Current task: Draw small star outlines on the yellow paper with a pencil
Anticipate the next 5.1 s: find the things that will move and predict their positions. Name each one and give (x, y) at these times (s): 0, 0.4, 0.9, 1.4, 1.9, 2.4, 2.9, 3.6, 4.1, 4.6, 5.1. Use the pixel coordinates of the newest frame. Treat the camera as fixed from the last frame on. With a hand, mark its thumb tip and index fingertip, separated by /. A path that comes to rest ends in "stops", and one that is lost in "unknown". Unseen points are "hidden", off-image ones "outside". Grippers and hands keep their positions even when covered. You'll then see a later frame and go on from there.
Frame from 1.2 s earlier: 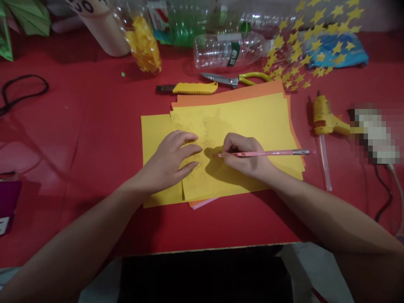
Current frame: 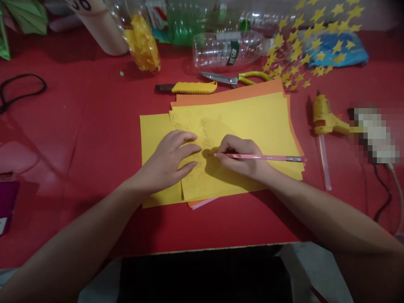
pink pencil: (258, 157) (256, 159) (254, 161) (258, 160) (263, 158) (263, 161) (259, 166) (257, 166) (258, 163) (266, 156) (256, 160)
yellow paper with star outlines: (233, 144) (233, 144) (233, 144) (233, 144) (233, 144) (233, 144) (233, 144) (233, 144) (233, 144) (229, 134) (229, 135)
plain yellow paper: (155, 139) (155, 139) (155, 139) (155, 139) (155, 139) (155, 139) (155, 139) (155, 139) (155, 139) (150, 132) (152, 133)
left hand: (197, 160)/(201, 152) (198, 160)/(201, 152) (197, 160)/(200, 152) (197, 160)/(200, 152) (197, 160)/(200, 152) (197, 161)/(200, 152) (197, 160)/(200, 152) (197, 160)/(200, 153) (197, 160)/(200, 152) (192, 154)/(197, 146) (197, 163)/(201, 151)

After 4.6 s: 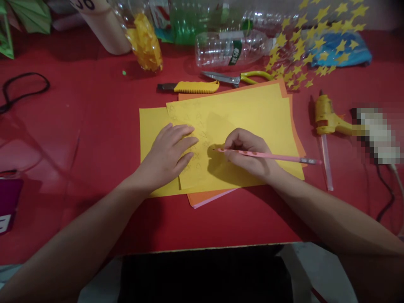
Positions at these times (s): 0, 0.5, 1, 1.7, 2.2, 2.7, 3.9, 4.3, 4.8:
pink pencil: (269, 156) (258, 159) (257, 160) (259, 157) (258, 157) (262, 157) (260, 160) (255, 163) (254, 164)
left hand: (194, 153)/(198, 145) (199, 162)/(203, 150) unknown
right hand: (224, 153)/(229, 152) (218, 160)/(223, 160) (217, 161)/(222, 163) (219, 155)/(224, 158) (218, 153)/(225, 157) (223, 157)/(230, 159) (219, 159)/(227, 161) (215, 159)/(222, 162) (214, 159)/(221, 163)

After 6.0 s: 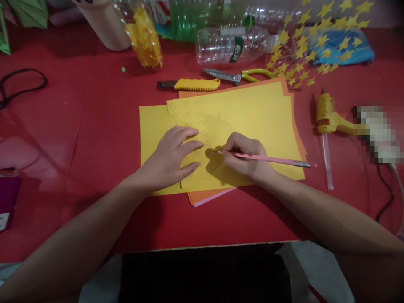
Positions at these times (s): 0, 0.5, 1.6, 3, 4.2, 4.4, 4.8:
pink pencil: (266, 158) (264, 162) (258, 164) (259, 158) stops
right hand: (224, 154)/(232, 156) (223, 157)/(230, 160) (217, 161)/(223, 165) (218, 160)/(222, 163) (218, 157)/(223, 161) stops

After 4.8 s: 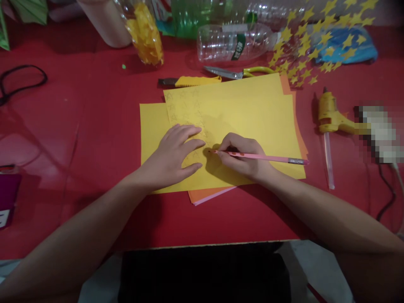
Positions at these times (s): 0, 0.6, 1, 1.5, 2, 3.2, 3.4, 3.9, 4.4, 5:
pink pencil: (260, 157) (266, 157) (268, 157) (266, 157) (259, 161) (261, 163) (263, 164) (267, 163) (263, 168) (260, 173)
right hand: (219, 153)/(225, 157) (224, 157)/(230, 159) (225, 158)/(232, 161) (223, 158)/(231, 162) (217, 158)/(223, 162) (219, 158)/(225, 161) (222, 157)/(227, 161) (225, 156)/(230, 160) (221, 161)/(226, 165) (216, 162)/(222, 171)

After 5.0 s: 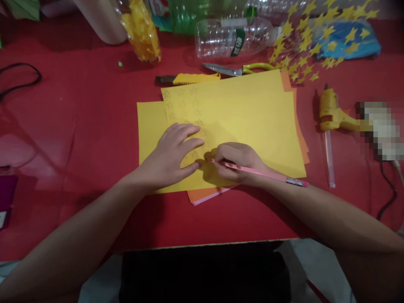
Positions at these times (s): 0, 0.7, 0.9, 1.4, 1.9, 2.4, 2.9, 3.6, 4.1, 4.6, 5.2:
pink pencil: (260, 173) (259, 167) (259, 167) (279, 148) (262, 162) (261, 162) (260, 160) (262, 160) (268, 160) (268, 160) (259, 164)
right hand: (215, 162)/(222, 170) (216, 162)/(222, 167) (216, 162)/(221, 167) (227, 144)/(233, 145) (216, 163)/(222, 166) (216, 161)/(222, 165) (217, 157)/(223, 160) (218, 158)/(225, 160) (223, 162)/(229, 163) (223, 162)/(228, 163) (214, 162)/(220, 165)

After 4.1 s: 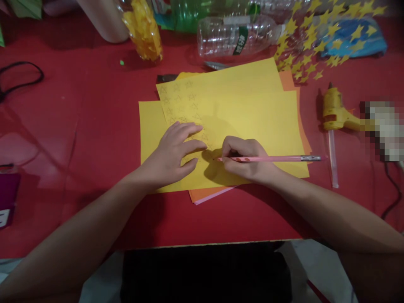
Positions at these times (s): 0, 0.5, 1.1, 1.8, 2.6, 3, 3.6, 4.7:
pink pencil: (271, 159) (271, 159) (262, 164) (261, 165) (271, 163) (270, 165) (266, 174) (265, 143)
right hand: (225, 161)/(231, 162) (225, 162)/(231, 162) (216, 161)/(222, 164) (217, 161)/(222, 164) (223, 158)/(230, 161) (222, 159)/(231, 162) (219, 165)/(225, 169) (239, 127)/(231, 125)

